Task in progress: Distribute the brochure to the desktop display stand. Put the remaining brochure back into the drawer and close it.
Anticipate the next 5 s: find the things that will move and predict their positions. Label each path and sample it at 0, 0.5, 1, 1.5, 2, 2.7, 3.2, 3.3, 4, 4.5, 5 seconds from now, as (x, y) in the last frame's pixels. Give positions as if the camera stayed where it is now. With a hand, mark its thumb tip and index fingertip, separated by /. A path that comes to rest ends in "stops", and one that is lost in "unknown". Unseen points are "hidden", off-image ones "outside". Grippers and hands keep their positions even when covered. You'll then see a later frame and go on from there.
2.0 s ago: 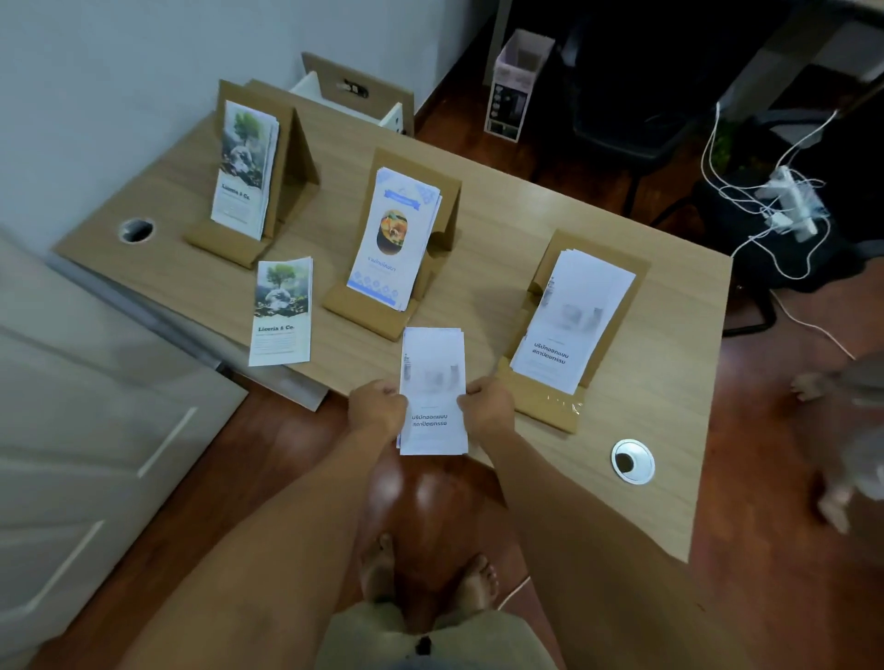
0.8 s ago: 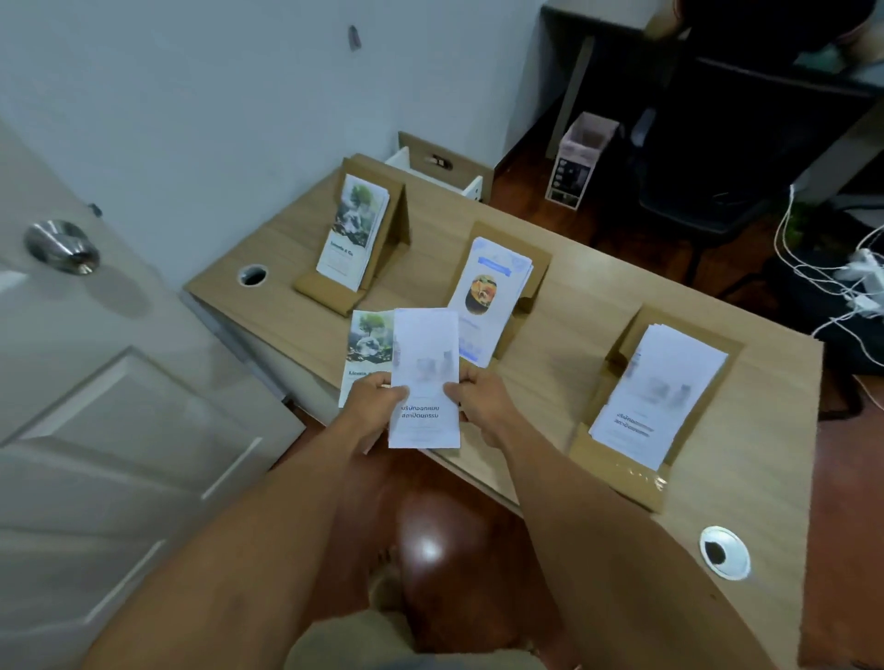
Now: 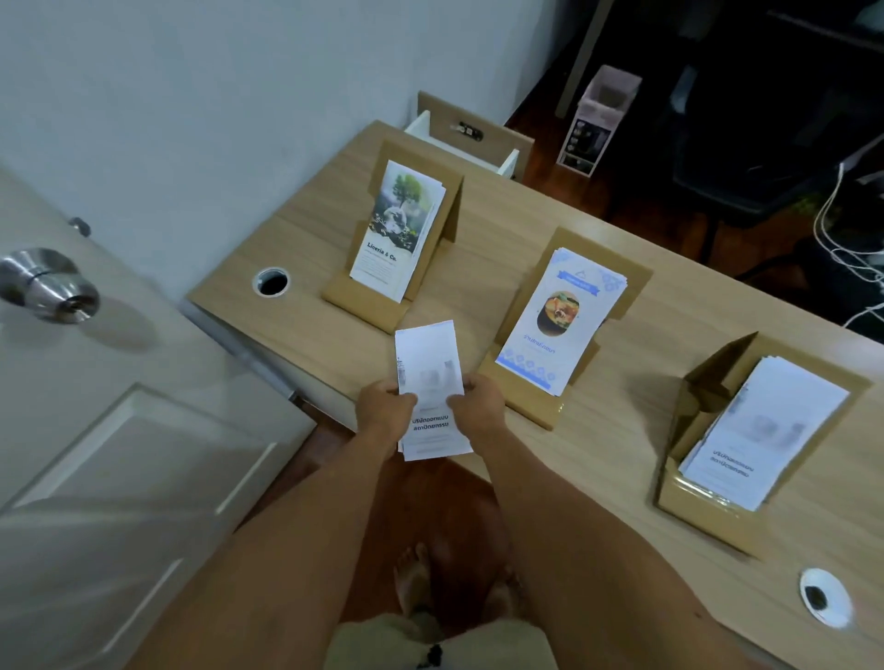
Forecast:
white brochure stack: (431, 390) (434, 367) (437, 326) (440, 333) (518, 330) (764, 455) outside outside outside outside outside
left hand: (413, 403)/(417, 397) (409, 380)/(416, 372) (411, 334)/(416, 328) (416, 342)/(424, 337) (490, 327)/(493, 307) (730, 434)/(746, 412) (883, 502)/outside outside outside outside outside
right hand: (460, 404)/(449, 393) (453, 396)/(447, 380) (472, 337)/(464, 326) (469, 333)/(462, 337) (556, 339)/(548, 351) (801, 494)/(809, 517) outside outside outside outside outside

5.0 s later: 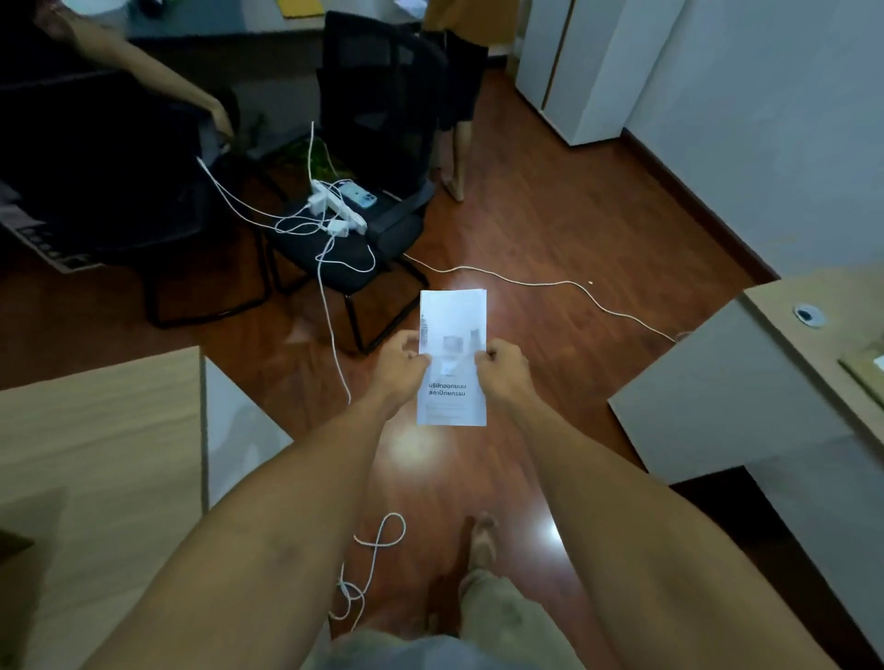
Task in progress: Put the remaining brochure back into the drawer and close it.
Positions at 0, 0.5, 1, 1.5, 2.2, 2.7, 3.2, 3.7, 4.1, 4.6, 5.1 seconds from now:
white brochure stack: (452, 358) (403, 242) (295, 184) (149, 148) outside outside outside outside outside outside outside
left hand: (428, 362)/(432, 344) (376, 261)/(379, 245) (277, 210)/(274, 196) (136, 186)/(132, 174) outside outside outside outside outside outside outside
right hand: (487, 359)/(485, 370) (428, 242)/(429, 252) (319, 187)/(324, 194) (179, 153)/(186, 167) outside outside outside outside outside outside outside

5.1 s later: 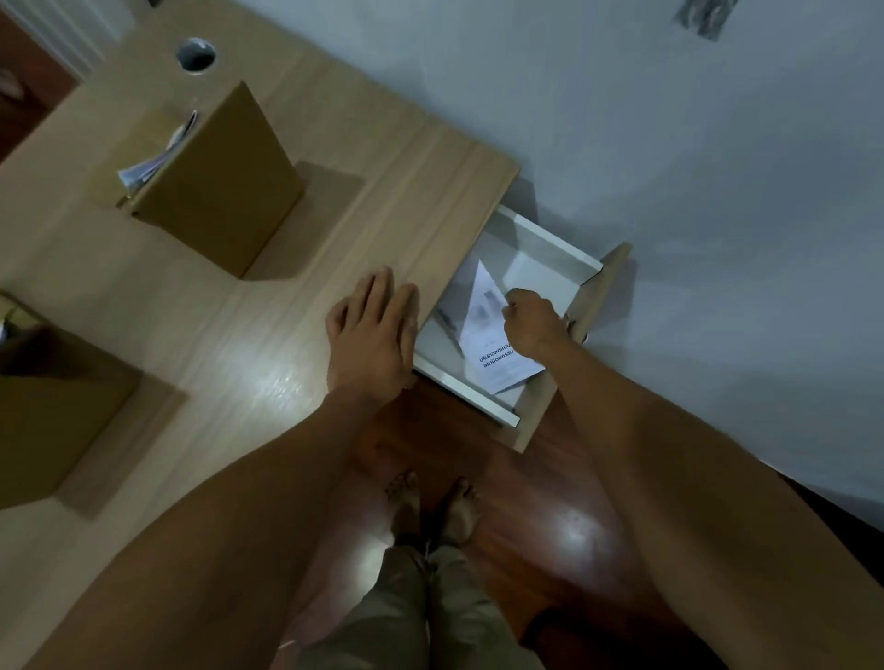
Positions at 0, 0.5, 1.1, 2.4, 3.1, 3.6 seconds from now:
white brochure stack: (486, 336) (478, 359) (465, 355) (435, 336) hidden hidden
white drawer with wooden front: (518, 318) (518, 318) (518, 318) (478, 299) (455, 284) hidden
left hand: (406, 319)/(402, 288) (407, 318)/(402, 289) (406, 319)/(403, 291) (383, 316)/(378, 282) (383, 315)/(379, 283) (372, 313)/(365, 281)
right hand: (515, 312)/(515, 320) (495, 336)/(491, 338) (498, 363)/(491, 343) (500, 325)/(507, 302) (452, 297)/(438, 270) (447, 274)/(440, 273)

